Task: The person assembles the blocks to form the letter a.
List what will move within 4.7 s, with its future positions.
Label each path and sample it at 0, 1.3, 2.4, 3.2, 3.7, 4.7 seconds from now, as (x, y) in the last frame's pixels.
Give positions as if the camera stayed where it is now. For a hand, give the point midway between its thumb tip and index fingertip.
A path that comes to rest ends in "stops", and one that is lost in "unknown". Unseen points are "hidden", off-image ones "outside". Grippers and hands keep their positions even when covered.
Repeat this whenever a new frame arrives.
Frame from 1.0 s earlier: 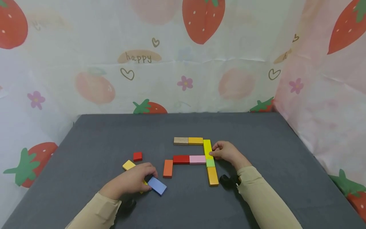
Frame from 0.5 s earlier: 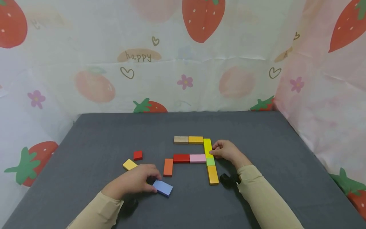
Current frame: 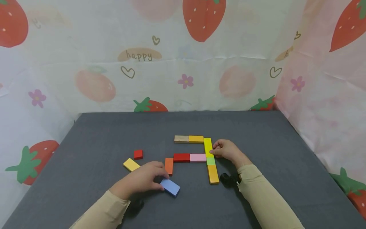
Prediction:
left hand: (166, 180) (172, 180) (171, 179) (170, 177) (170, 177) (162, 170)

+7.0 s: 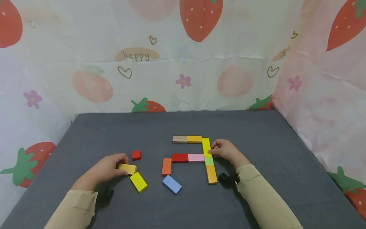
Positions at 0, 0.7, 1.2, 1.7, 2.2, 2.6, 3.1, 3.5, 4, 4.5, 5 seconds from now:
pale yellow rectangular block: (127, 169) (128, 168) (145, 167) (172, 170) (191, 176) (194, 185) (192, 189) stops
left hand: (130, 166) (132, 166) (145, 165) (171, 167) (188, 171) (193, 178) (192, 182) (192, 182) (191, 183) (193, 186) (194, 187)

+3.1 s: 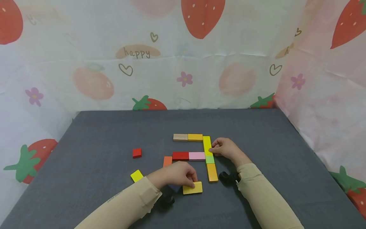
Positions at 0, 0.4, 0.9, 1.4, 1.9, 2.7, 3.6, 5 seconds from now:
left hand: (193, 180) (192, 180) (192, 181) (193, 184) (195, 185) (185, 171) (143, 147) (141, 152)

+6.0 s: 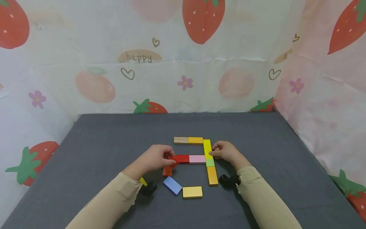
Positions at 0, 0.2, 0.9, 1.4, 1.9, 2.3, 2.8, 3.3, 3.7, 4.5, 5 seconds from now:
small red square block: (173, 161) (187, 169) (209, 187) (210, 190) stops
left hand: (174, 159) (185, 165) (205, 178) (205, 182) (205, 181) (205, 181) (205, 184) (205, 185) (204, 180) (205, 186) (197, 174)

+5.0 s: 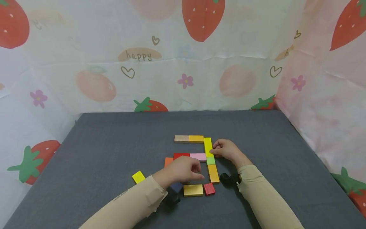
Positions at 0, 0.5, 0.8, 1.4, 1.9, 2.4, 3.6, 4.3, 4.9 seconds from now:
bright yellow rectangular block: (138, 177) (138, 177) (138, 177) (141, 181) (140, 182) (138, 175) (197, 172) (213, 187) (221, 189)
left hand: (198, 173) (164, 158) (148, 161) (143, 172) (142, 176) (141, 172) (194, 169) (207, 183) (215, 184)

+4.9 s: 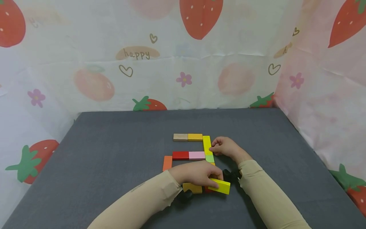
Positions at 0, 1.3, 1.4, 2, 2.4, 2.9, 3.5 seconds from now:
bright yellow rectangular block: (220, 186) (227, 188) stops

